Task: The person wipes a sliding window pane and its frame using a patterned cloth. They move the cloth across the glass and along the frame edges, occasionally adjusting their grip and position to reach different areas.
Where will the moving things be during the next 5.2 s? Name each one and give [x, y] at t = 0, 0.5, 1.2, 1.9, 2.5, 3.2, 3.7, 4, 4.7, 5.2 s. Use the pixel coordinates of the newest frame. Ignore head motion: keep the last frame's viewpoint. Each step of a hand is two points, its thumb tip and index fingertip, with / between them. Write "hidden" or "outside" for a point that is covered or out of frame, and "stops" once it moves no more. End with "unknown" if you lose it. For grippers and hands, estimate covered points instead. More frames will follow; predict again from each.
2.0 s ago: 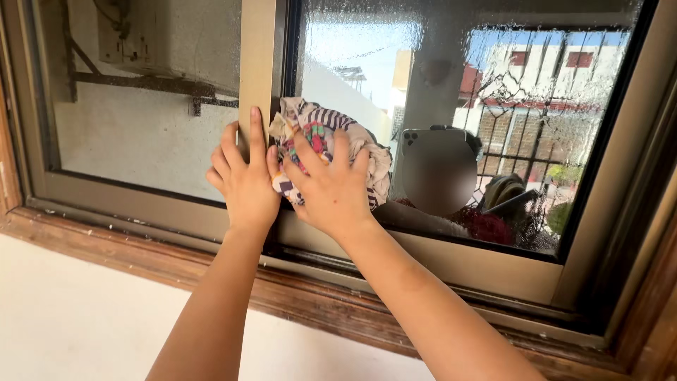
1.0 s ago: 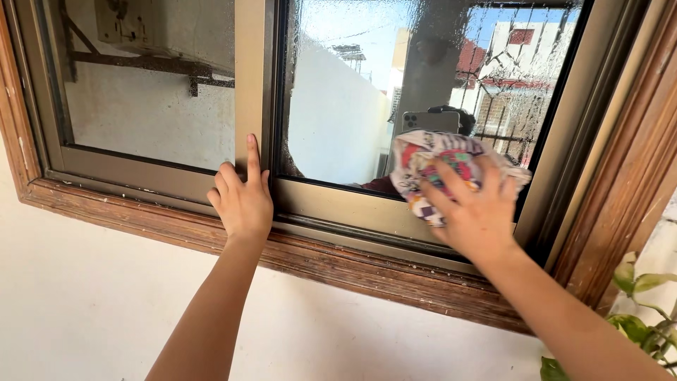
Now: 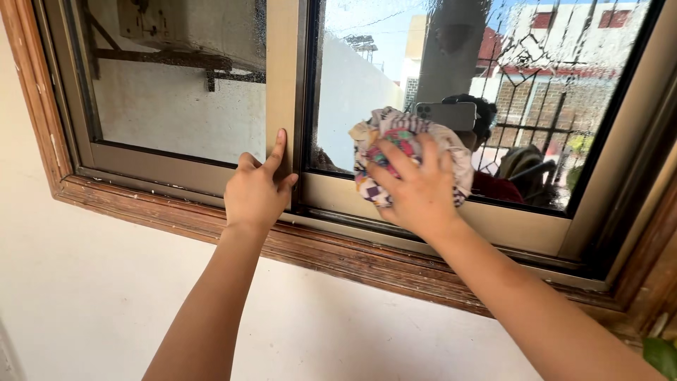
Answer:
patterned cloth: [410, 157] [348, 148] [347, 109] [356, 43] [344, 154] [540, 32] outside outside outside [361, 9]
left hand: [294, 180]/[284, 135] [288, 180]/[280, 138] [285, 180]/[275, 142] [288, 180]/[279, 143] [279, 184]/[276, 149] [297, 147]/[274, 113] [301, 112]/[273, 73] [306, 54]/[284, 10] [317, 47]/outside [307, 59]/outside
right hand: [382, 199]/[371, 167] [326, 200]/[309, 163] [325, 137]/[308, 118] [330, 83]/[312, 49] [323, 203]/[306, 174] [508, 92]/[517, 52] [572, 53]/[604, 11] [577, 31]/outside outside [321, 56]/[323, 14]

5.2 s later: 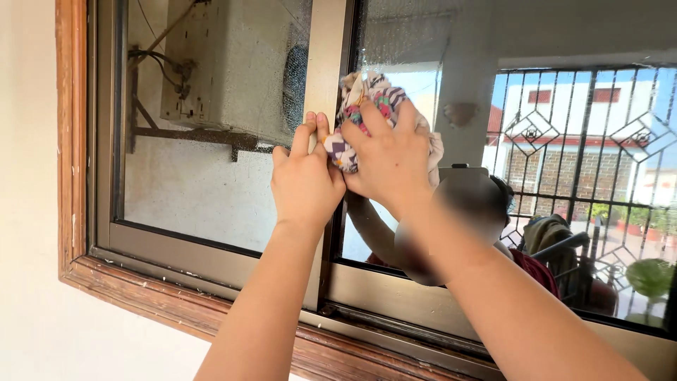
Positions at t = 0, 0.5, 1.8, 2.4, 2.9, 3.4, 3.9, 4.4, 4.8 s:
patterned cloth: [383, 127] [378, 178] [640, 129] [646, 212] [603, 247] [483, 224] [393, 215] [366, 219] [358, 256]
left hand: [329, 167]/[323, 117] [321, 204]/[312, 136] [314, 226]/[308, 175] [319, 234]/[317, 189] [317, 236]/[318, 196] [314, 237]/[314, 198] [315, 242]/[315, 203] [311, 260]/[319, 207] [314, 291]/[310, 230]
right hand: [343, 165]/[347, 131] [353, 224]/[342, 187] [606, 175]/[626, 128] [593, 254]/[631, 226] [557, 284]/[596, 265] [441, 260]/[462, 231] [362, 259]/[369, 221] [343, 269]/[334, 233] [354, 308]/[328, 277]

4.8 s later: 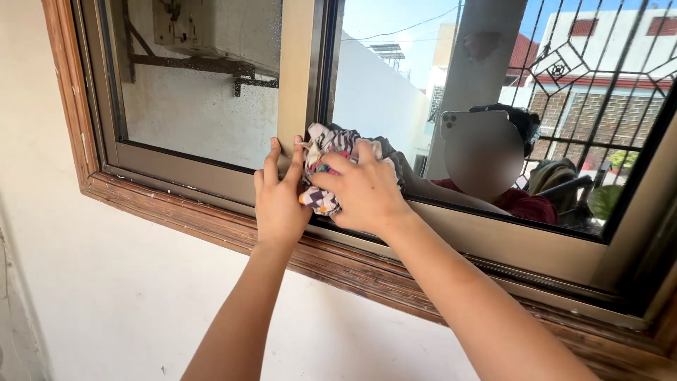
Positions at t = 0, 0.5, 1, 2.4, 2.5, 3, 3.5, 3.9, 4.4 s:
patterned cloth: [344, 167] [401, 198] [455, 215] [354, 185] [355, 188] [405, 203] [518, 228] [574, 247] [533, 230]
left hand: [306, 198]/[301, 145] [294, 194]/[296, 154] [297, 194]/[303, 156] [298, 194]/[306, 163] [298, 194]/[305, 162] [302, 221]/[303, 182] [382, 231]/[393, 221] [385, 240]/[394, 207] [385, 236]/[384, 195]
right hand: [340, 210]/[317, 185] [403, 246]/[376, 221] [478, 263]/[430, 238] [330, 210]/[322, 213] [333, 213]/[327, 215] [397, 230]/[379, 226] [519, 281]/[478, 248] [579, 295]/[523, 262] [522, 261]/[485, 250]

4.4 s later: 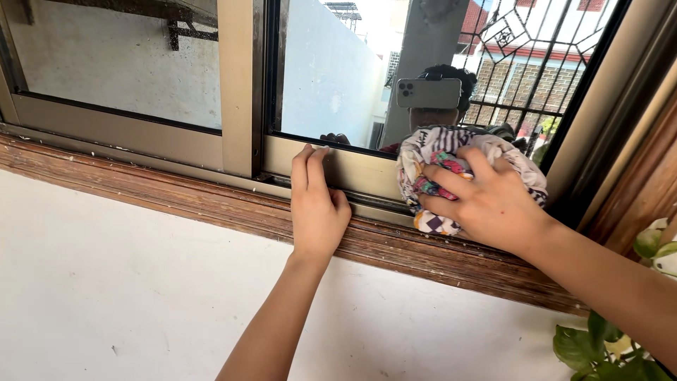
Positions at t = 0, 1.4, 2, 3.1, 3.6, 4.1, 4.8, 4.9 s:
patterned cloth: [468, 177] [460, 172] [525, 179] [594, 23] [601, 8] [546, 124] [462, 228] [440, 224]
left hand: [329, 192]/[326, 149] [323, 191]/[316, 151] [324, 192]/[320, 169] [372, 112]/[372, 90] [368, 119]/[367, 94] [367, 155]/[367, 130] [320, 178]/[320, 156] [315, 174]/[316, 152]
right hand: [457, 207]/[425, 199] [436, 219]/[424, 191] [494, 220]/[488, 188] [559, 56]/[565, 18] [534, 76]/[565, 23] [494, 177]/[504, 137] [464, 263]/[435, 220] [440, 255]/[414, 215]

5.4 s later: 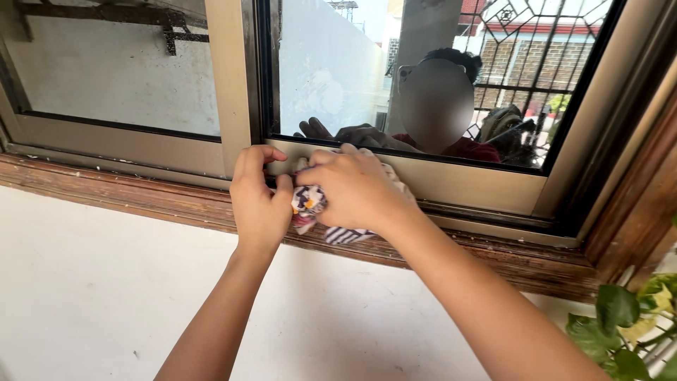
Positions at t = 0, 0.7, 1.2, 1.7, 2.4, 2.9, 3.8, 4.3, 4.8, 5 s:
patterned cloth: [341, 197] [303, 197] [416, 222] [516, 240] [496, 272] [405, 249] [304, 225] [304, 230] [419, 260] [481, 279]
left hand: [277, 177]/[278, 159] [238, 206]/[239, 187] [314, 225]/[318, 200] [295, 252]/[304, 225] [276, 235]/[276, 208] [263, 222]/[260, 196] [223, 217]/[216, 191] [230, 232]/[229, 211] [308, 262]/[312, 239] [343, 268]/[347, 243]
right hand: [322, 217]/[304, 191] [283, 220]/[263, 191] [406, 252]/[385, 209] [499, 273]/[485, 220] [478, 294]/[453, 286] [375, 268]/[365, 263] [275, 247]/[262, 240] [279, 263]/[258, 247] [394, 299]/[382, 278] [451, 319]/[442, 294]

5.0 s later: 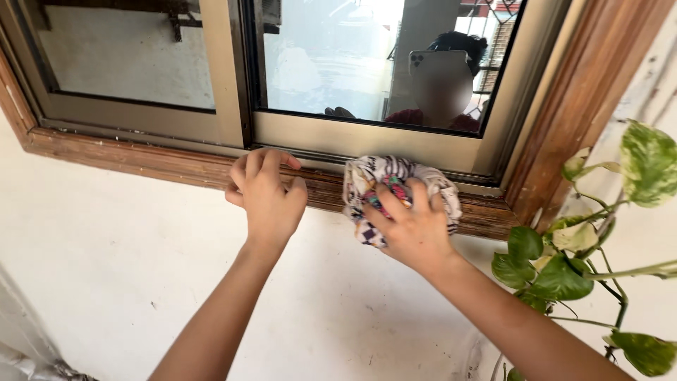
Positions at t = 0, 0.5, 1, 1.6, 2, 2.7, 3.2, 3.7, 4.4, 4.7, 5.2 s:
patterned cloth: [400, 200] [477, 195] [493, 49] [419, 88] [361, 86] [271, 77] [278, 77] [362, 8] outside outside outside
left hand: [294, 189]/[296, 171] [302, 183]/[305, 161] [264, 132]/[261, 98] [228, 89]/[222, 53] [228, 92]/[216, 53] [224, 100]/[220, 59] [230, 108]/[224, 66] [223, 115]/[216, 72] [213, 27]/outside [219, 23]/outside [227, 10]/outside
right hand: [380, 232]/[369, 210] [457, 250]/[448, 197] [454, 102]/outside [405, 128]/[408, 74] [350, 122]/[343, 74] [253, 109]/[236, 71] [266, 96]/[238, 71] [365, 58]/outside [445, 36]/outside [421, 20]/outside outside

